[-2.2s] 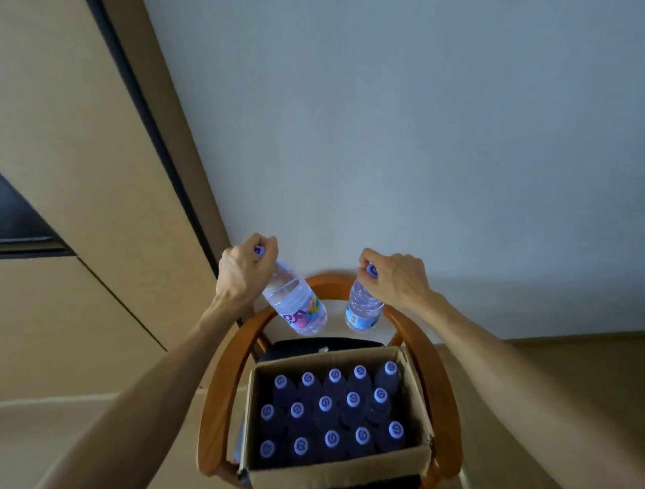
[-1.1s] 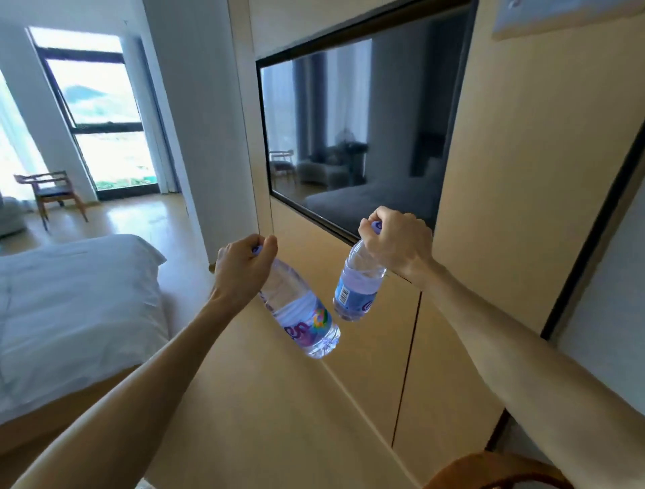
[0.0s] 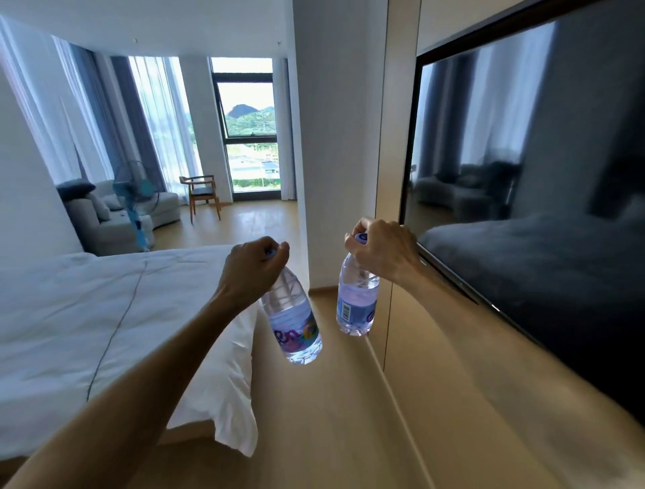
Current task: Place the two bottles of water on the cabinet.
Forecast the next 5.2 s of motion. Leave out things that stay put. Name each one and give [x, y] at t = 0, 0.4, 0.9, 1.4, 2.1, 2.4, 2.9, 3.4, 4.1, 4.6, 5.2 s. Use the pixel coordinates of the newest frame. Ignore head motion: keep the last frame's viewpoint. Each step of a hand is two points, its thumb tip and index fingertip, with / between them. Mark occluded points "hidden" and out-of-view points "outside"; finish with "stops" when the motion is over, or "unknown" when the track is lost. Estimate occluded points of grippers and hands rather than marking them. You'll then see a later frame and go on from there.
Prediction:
water bottle with colorful label: [291, 314] [275, 256] [260, 212] [266, 190] [254, 179] [250, 174] [250, 167] [250, 166] [252, 159] [259, 156] [270, 152]
water bottle with blue label: [358, 290] [317, 245] [293, 203] [290, 187] [274, 175] [268, 171] [266, 166] [265, 165] [265, 160] [270, 156] [279, 154]
left hand: [285, 243]/[280, 259] [267, 208]/[265, 221] [257, 178]/[255, 187] [261, 165]/[260, 172] [250, 159]/[248, 165] [247, 155]/[246, 161] [246, 152]/[246, 156] [246, 153]/[246, 156] [250, 147]/[249, 151] [256, 145]/[255, 148] [269, 144]/[267, 147]
right hand: [348, 235]/[357, 238] [313, 204]/[321, 210] [292, 174]/[298, 179] [285, 163]/[291, 167] [270, 156]/[274, 159] [266, 153]/[269, 156] [262, 151]/[265, 153] [262, 153]/[265, 155] [264, 150]/[266, 151] [269, 147]/[271, 149] [280, 147]/[282, 149]

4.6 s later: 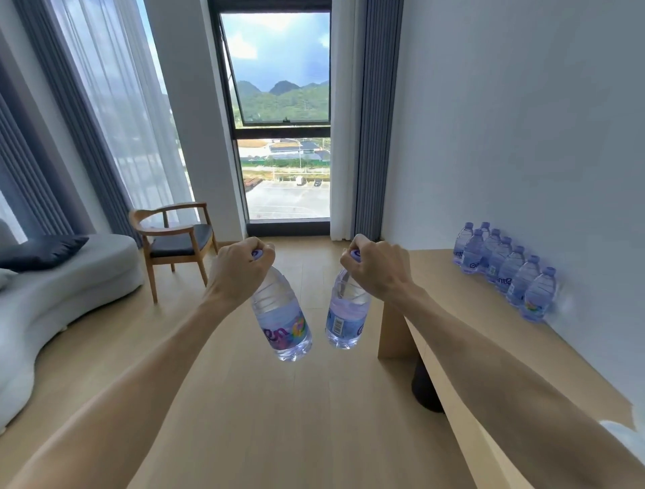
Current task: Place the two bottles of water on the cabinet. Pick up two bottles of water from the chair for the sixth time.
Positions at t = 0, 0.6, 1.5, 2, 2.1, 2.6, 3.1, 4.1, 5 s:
water bottle with colorful label: [280, 313] [334, 224] [425, 213] [458, 223] [462, 226] [472, 238] [474, 241] [473, 239] hidden
water bottle with blue label: [348, 305] [372, 235] [451, 229] [479, 245] [482, 246] [486, 251] [486, 252] [482, 248] hidden
left hand: [267, 244]/[261, 263] [332, 189]/[326, 200] [433, 197]/[425, 202] [475, 222]/[465, 219] [481, 227]/[471, 224] [492, 242]/[487, 241] [486, 244]/[493, 242] [497, 227]/[500, 229] [563, 196]/[563, 199]
right hand: [347, 248]/[357, 256] [379, 203]/[385, 208] [467, 213]/[471, 219] [500, 239]/[503, 243] [503, 241]/[505, 246] [497, 248]/[504, 252] [495, 252]/[504, 254] [501, 236]/[513, 243] [535, 234]/[540, 243]

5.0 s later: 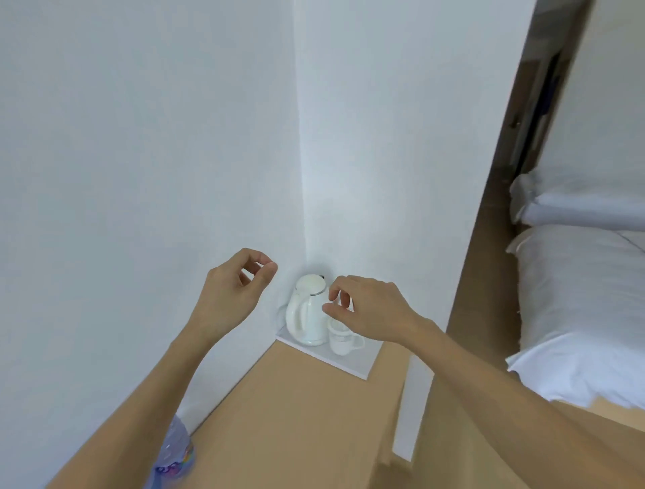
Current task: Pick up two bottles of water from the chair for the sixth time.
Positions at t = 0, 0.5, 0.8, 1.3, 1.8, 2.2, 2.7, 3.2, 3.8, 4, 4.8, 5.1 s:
left hand: [272, 266]/[272, 269] [519, 226]/[518, 227] [611, 205]/[603, 205] [614, 180]/[607, 179] [583, 158]/[580, 158] [571, 147]/[568, 147] [544, 143]/[542, 143] [530, 132]/[529, 133] [530, 128]/[529, 128] [526, 128]/[526, 128] [513, 125]/[513, 125] [512, 124]/[512, 124]
right hand: [327, 304]/[334, 302] [556, 283]/[566, 284] [641, 265]/outside [631, 228]/[636, 229] [598, 194]/[602, 195] [579, 177]/[583, 177] [551, 167]/[553, 167] [537, 154]/[540, 155] [537, 145]/[539, 145] [534, 144]/[536, 144] [521, 138]/[523, 138] [520, 136]/[522, 136]

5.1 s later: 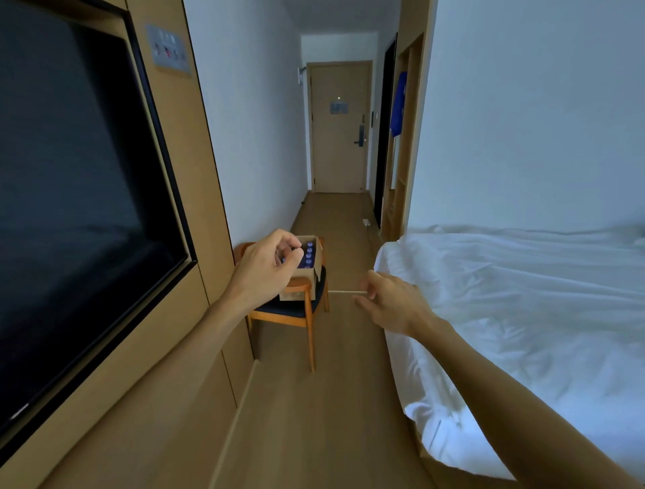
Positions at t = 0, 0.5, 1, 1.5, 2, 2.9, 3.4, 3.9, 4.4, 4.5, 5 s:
water bottle with purple lettering: hidden hidden hidden [298, 251] [298, 251] [298, 251] [299, 251] [296, 243] [292, 222] [291, 218] [283, 195]
water bottle with colorful label: hidden hidden [309, 249] [309, 249] [309, 249] [309, 249] [308, 249] [307, 240] [305, 220] [305, 216] [290, 192]
left hand: [300, 248]/[301, 246] [311, 206]/[311, 203] [309, 184]/[309, 183] [311, 185]/[311, 183] [302, 192]/[302, 191] [293, 231]/[293, 232] [299, 245]/[299, 246] [296, 237]/[293, 238] [287, 216]/[286, 217] [285, 210]/[284, 211] [278, 180]/[277, 185]
right hand: [352, 295]/[363, 292] [339, 239]/[344, 234] [329, 211]/[333, 208] [328, 201]/[330, 202] [319, 204]/[319, 205] [307, 237]/[305, 238] [308, 245]/[304, 245] [305, 237]/[305, 235] [303, 213]/[304, 212] [301, 209]/[303, 207] [283, 178]/[283, 180]

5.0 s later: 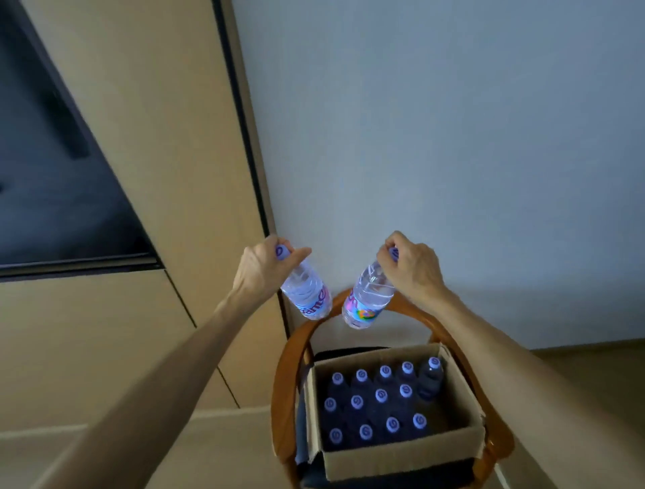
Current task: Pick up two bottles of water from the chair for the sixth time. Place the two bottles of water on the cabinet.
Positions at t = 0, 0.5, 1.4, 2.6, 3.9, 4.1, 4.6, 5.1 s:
water bottle with purple lettering: [304, 286] [8, 312] outside hidden hidden hidden hidden hidden
water bottle with colorful label: [370, 293] [132, 287] outside outside hidden hidden hidden hidden
left hand: [306, 247]/[288, 257] outside unknown
right hand: [385, 248]/[390, 252] [130, 222]/[140, 227] outside outside unknown

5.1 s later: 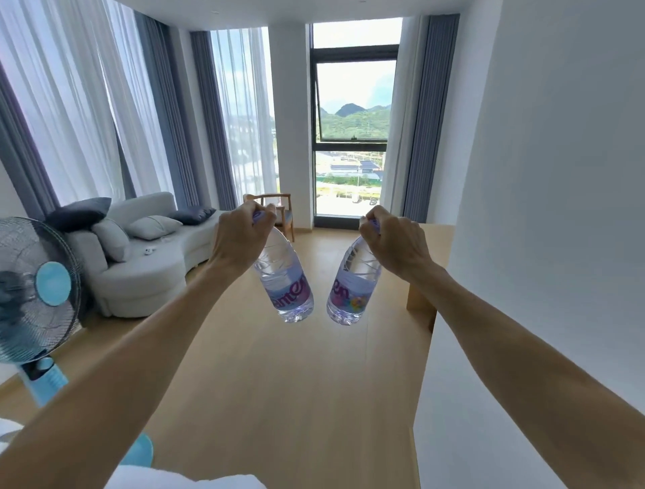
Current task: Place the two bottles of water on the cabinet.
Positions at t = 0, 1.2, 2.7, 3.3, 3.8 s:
water bottle with purple lettering: [283, 274] [338, 186] [422, 189] [460, 202] [477, 217]
water bottle with colorful label: [355, 278] [365, 194] [441, 199] [474, 213] [485, 221]
left hand: [270, 204]/[265, 221] [336, 159]/[333, 166] [427, 174]/[424, 178] [470, 193]/[462, 192] [490, 211]/[486, 212]
right hand: [365, 218]/[369, 221] [370, 169]/[372, 173] [452, 185]/[454, 190] [489, 203]/[488, 207] [498, 216]/[496, 217]

